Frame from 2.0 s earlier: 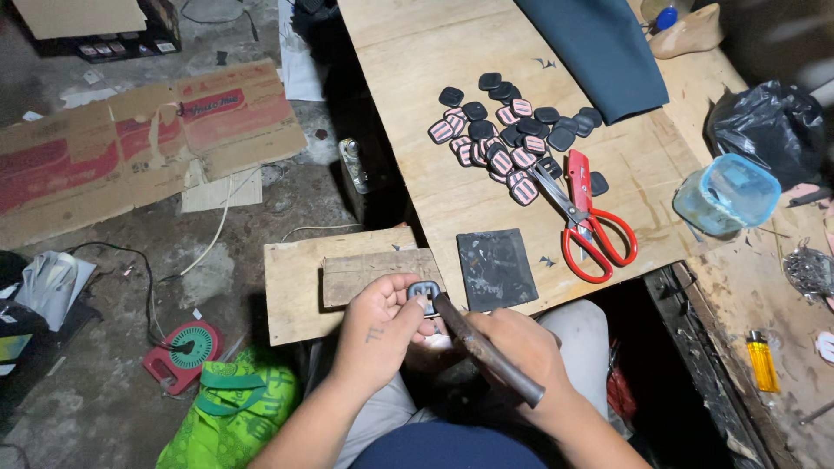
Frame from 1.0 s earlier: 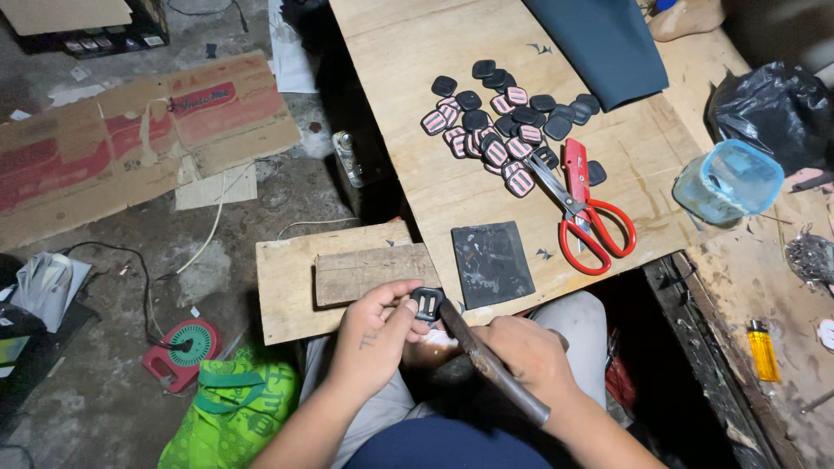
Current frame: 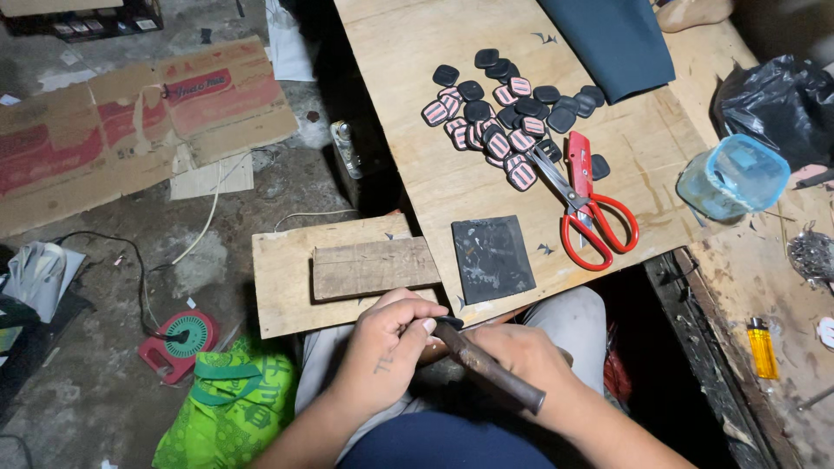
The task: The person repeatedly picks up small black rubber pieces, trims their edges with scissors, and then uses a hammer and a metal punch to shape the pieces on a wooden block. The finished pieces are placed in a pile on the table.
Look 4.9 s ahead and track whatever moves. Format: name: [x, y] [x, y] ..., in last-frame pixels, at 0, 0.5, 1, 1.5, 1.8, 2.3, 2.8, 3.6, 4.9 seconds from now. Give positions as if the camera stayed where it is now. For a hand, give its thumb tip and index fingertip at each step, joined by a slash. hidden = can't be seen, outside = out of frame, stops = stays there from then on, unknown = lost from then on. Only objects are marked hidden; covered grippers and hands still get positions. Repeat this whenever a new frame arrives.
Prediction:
hammer with wooden handle: [490, 362] [492, 345] [466, 306] [447, 288] [443, 297] [474, 302] [498, 320] [490, 342] [487, 356]
black slotted rubber piece with pink back: [444, 320] [415, 288] [400, 277] [396, 278] [395, 282] [401, 281] [397, 278] [419, 324] [437, 313]
left hand: [425, 325]/[443, 317] [401, 291]/[410, 279] [395, 307]/[394, 289] [395, 304]/[393, 292] [390, 304]/[390, 297] [401, 306]/[398, 291] [393, 287]/[395, 269] [421, 325]/[429, 315] [422, 318]/[431, 311]
right hand: [468, 368]/[465, 350] [480, 343]/[478, 330] [438, 312]/[428, 268] [418, 290]/[409, 259] [417, 303]/[407, 265] [448, 307]/[439, 269] [484, 341]/[490, 304] [453, 351]/[459, 320] [450, 357]/[452, 321]

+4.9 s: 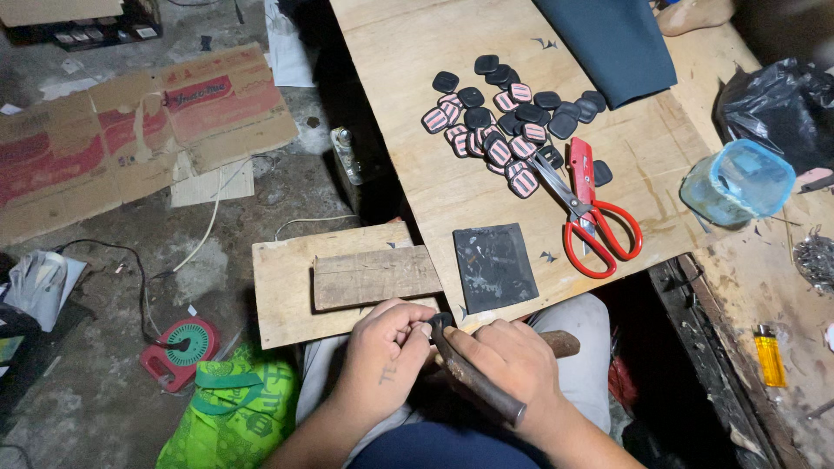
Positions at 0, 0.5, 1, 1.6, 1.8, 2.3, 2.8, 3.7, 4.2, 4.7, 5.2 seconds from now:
hammer with wooden handle: [490, 370] [478, 374] [473, 283] [460, 292] [456, 280] [454, 294] [472, 303] [536, 271] stops
black slotted rubber piece with pink back: [439, 324] [412, 290] [402, 275] [403, 269] [406, 273] [403, 270] [404, 274] [457, 308] [754, 185] [736, 185] [736, 185]
left hand: [423, 329]/[433, 322] [395, 302]/[400, 289] [394, 294]/[392, 286] [393, 294]/[393, 284] [393, 295]/[392, 290] [393, 296]/[392, 289] [399, 299]/[395, 287] [438, 305]/[442, 301] [418, 262]/[408, 263] stops
right hand: [453, 371]/[454, 334] [444, 375]/[463, 362] [453, 295]/[453, 263] [448, 302]/[428, 271] [448, 296]/[428, 252] [429, 305]/[416, 270] [449, 309]/[437, 267] [471, 309]/[470, 300] [775, 184]/[768, 182] [602, 173]/[612, 161] [517, 194]/[531, 173]

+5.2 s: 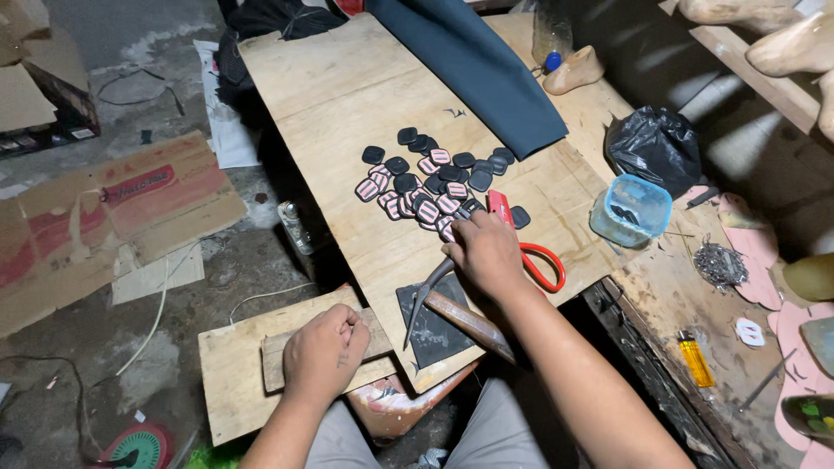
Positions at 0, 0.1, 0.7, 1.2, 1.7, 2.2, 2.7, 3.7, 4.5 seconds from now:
red-handled scissors: [519, 254] [519, 254] [519, 254] [506, 264] [436, 397] [440, 400] stops
black square rubber piece with pink back: [451, 232] [451, 228] [410, 351] [387, 335] [370, 327] [371, 332] [373, 342] [378, 333] [376, 341]
left hand: [364, 326]/[355, 327] [363, 326]/[353, 326] [417, 355]/[416, 334] [376, 340]/[375, 328] [359, 329]/[358, 318] [356, 332]/[366, 321] [358, 338]/[363, 332] [370, 342]/[373, 333] [356, 338]/[373, 345]
right hand: [446, 249]/[455, 229] [449, 233]/[453, 221] [472, 308]/[470, 294] [517, 302]/[528, 278] [452, 430]/[430, 412] [453, 422]/[431, 427] [446, 428]/[433, 426] [450, 427]/[428, 428] [456, 415]/[441, 431]

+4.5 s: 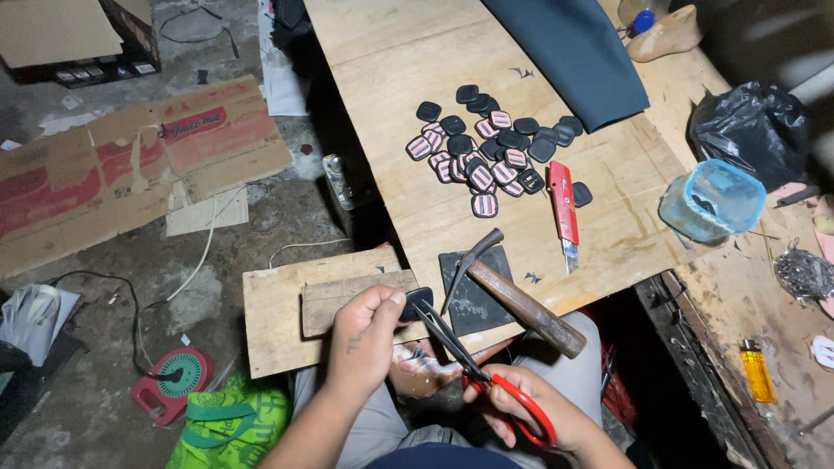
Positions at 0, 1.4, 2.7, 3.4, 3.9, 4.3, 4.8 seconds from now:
left hand: [398, 297]/[413, 306] [397, 298]/[410, 305] [397, 299]/[406, 306] [394, 303]/[404, 308] [395, 300]/[405, 306] [401, 295]/[403, 284] [391, 293]/[400, 301]
right hand: [491, 389]/[472, 401] [479, 402]/[469, 403] [474, 400]/[464, 402] [469, 395]/[459, 404] [467, 400]/[461, 403] [467, 410]/[466, 401] [474, 405]/[461, 402]

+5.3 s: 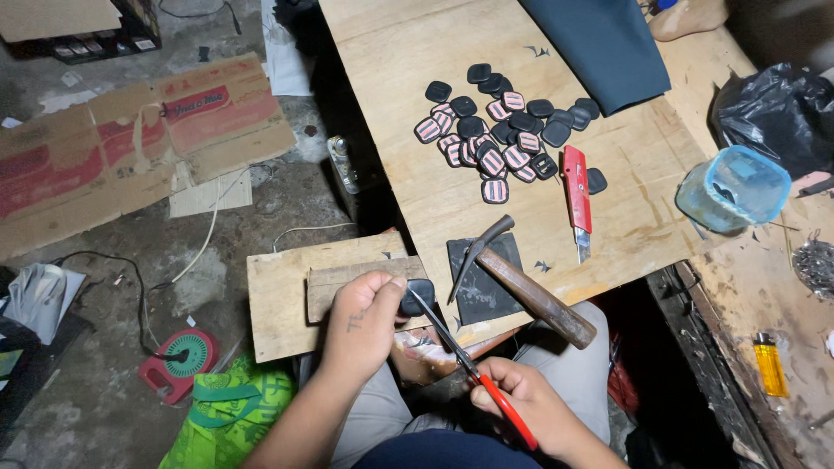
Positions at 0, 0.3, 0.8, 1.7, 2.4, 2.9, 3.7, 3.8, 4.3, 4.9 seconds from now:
hammer with wooden handle: [523, 287] [523, 287] [523, 287] [523, 287] [510, 278] [537, 287] [509, 366] [511, 369] [504, 387] [513, 356]
red-handled scissors: [473, 370] [474, 372] [590, 218] [595, 206] stops
black square rubber piece with pink back: [417, 297] [417, 298] [416, 294] [447, 327] [425, 314] [421, 304] [449, 327] [456, 332] [452, 347] [437, 306]
left hand: [400, 279]/[413, 297] [403, 281]/[412, 297] [418, 305]/[421, 283] [449, 343]/[453, 321] [427, 317]/[420, 296] [407, 306]/[414, 294] [435, 328]/[438, 329] [439, 335]/[441, 331] [439, 349]/[439, 351] [459, 350]/[453, 343]
right hand: [476, 396]/[474, 393] [471, 400]/[476, 401] [594, 242]/[621, 233] [459, 327]/[456, 304] [492, 312]/[505, 279] [527, 321]/[542, 294] [470, 370]/[477, 347] [473, 373]/[480, 350] [466, 387]/[481, 374] [476, 345]/[479, 327]

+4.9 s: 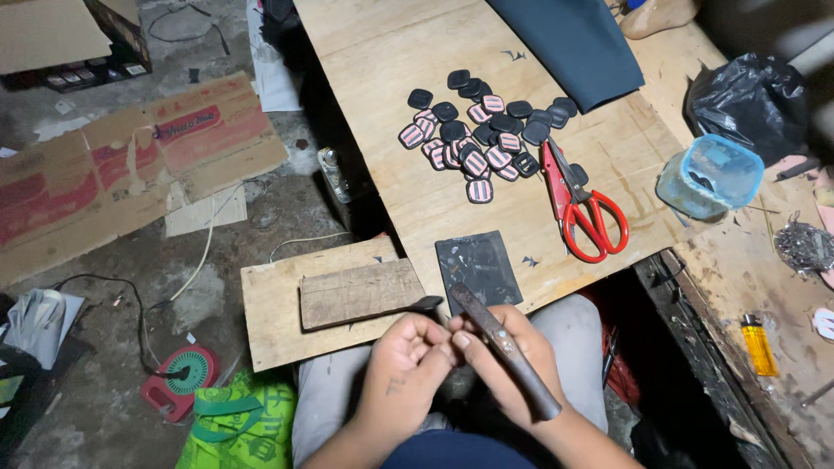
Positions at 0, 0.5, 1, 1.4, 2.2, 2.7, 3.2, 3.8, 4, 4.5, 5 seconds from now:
hammer with wooden handle: [503, 349] [516, 323] [544, 298] [515, 245] [525, 259] [525, 259] [525, 259] [525, 259] [525, 259] [530, 249] [496, 355]
black square rubber piece with pink back: [426, 304] hidden hidden hidden hidden hidden hidden [480, 261] [449, 288] [422, 289] [435, 296]
left hand: [449, 346]/[443, 339] [415, 309]/[420, 295] [398, 286]/[393, 276] [473, 294]/[477, 239] [467, 296]/[472, 244] [458, 238]/[472, 210] [446, 253]/[464, 228] [458, 279]/[464, 261] [444, 283]/[449, 267] [410, 290]/[413, 272] [429, 307]/[429, 294]
right hand: [464, 339]/[467, 322] [491, 315]/[492, 305] [529, 298]/[548, 279] [493, 251]/[513, 229] [455, 288]/[447, 285] [499, 177]/[500, 176] [476, 246]/[476, 242] [502, 265]/[499, 257] [474, 281]/[469, 270] [526, 267]/[530, 236] [470, 363]/[477, 341]

